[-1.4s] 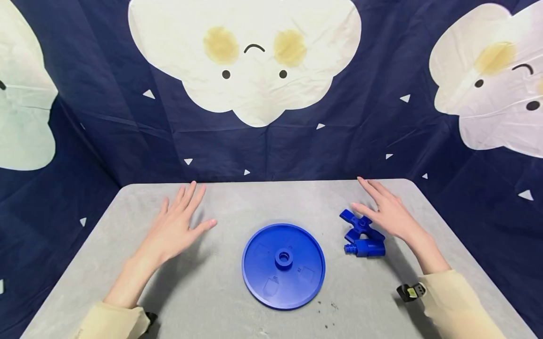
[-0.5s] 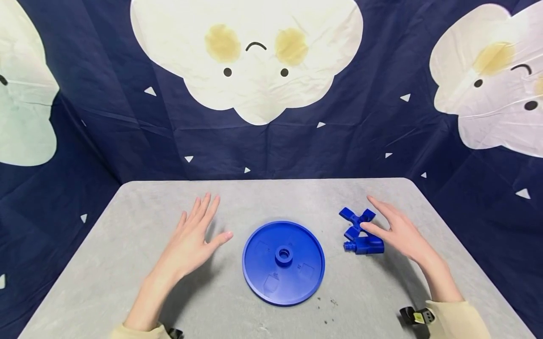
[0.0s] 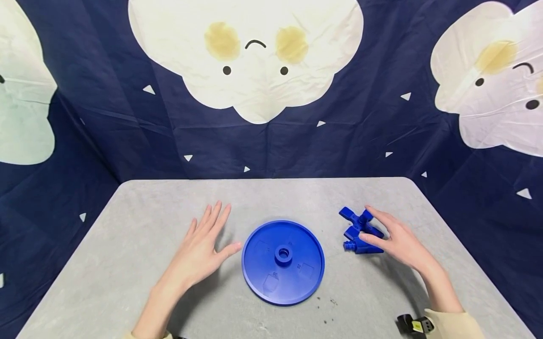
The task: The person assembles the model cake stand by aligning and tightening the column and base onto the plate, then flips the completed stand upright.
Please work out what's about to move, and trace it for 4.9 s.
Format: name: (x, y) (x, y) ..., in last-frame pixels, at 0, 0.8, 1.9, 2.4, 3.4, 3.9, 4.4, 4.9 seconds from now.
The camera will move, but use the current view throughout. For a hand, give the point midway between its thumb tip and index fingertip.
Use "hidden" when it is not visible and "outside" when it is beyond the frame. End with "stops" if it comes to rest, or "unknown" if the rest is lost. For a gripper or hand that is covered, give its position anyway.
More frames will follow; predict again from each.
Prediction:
blue threaded column: (364, 247) (364, 247) (365, 245) (365, 245) (364, 242) (364, 242) (363, 236) (360, 229)
left hand: (228, 225) (238, 239) (243, 251) unknown
right hand: (357, 221) (353, 239) (358, 247) (357, 246) (355, 244) (356, 244) (354, 238) (350, 229)

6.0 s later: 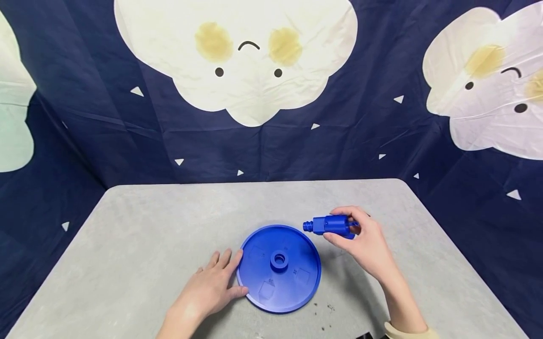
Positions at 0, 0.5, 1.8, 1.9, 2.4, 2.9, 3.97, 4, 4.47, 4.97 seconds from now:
blue threaded column: (328, 225) (313, 226) (289, 245) (288, 244) (284, 249) (279, 254) stops
right hand: (322, 225) (307, 225) (279, 242) (278, 241) (273, 247) (269, 246) (270, 243) (270, 244) (270, 247) (270, 242)

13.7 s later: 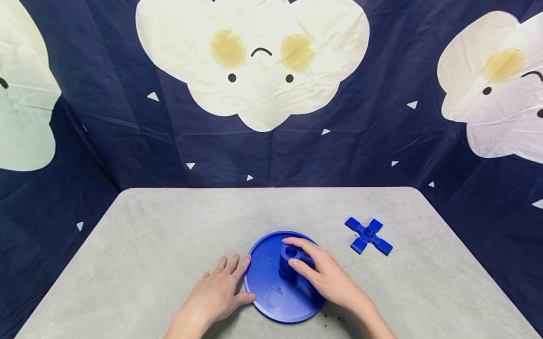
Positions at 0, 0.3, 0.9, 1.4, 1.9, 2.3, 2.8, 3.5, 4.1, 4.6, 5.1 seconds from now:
right hand: (277, 252) (277, 252) (279, 251) (298, 246) (318, 239) (339, 231) (357, 229) (367, 232) (369, 242) (371, 246) (375, 241)

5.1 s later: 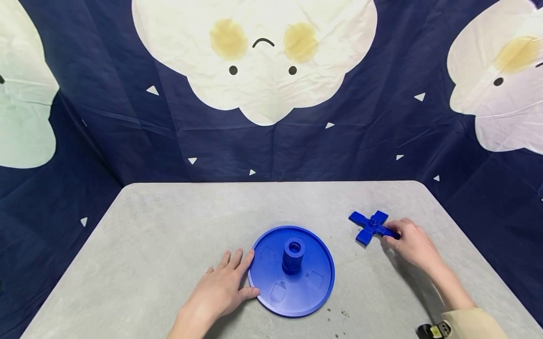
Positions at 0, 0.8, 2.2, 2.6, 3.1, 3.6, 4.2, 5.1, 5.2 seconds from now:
blue cross-shaped base: (373, 227) (374, 220) (346, 215) (336, 220) (325, 220) (307, 228) (298, 238) (294, 242) (293, 242)
right hand: (378, 237) (376, 214) (334, 195) (320, 202) (303, 211) (283, 229) (271, 250) (267, 255) (275, 246)

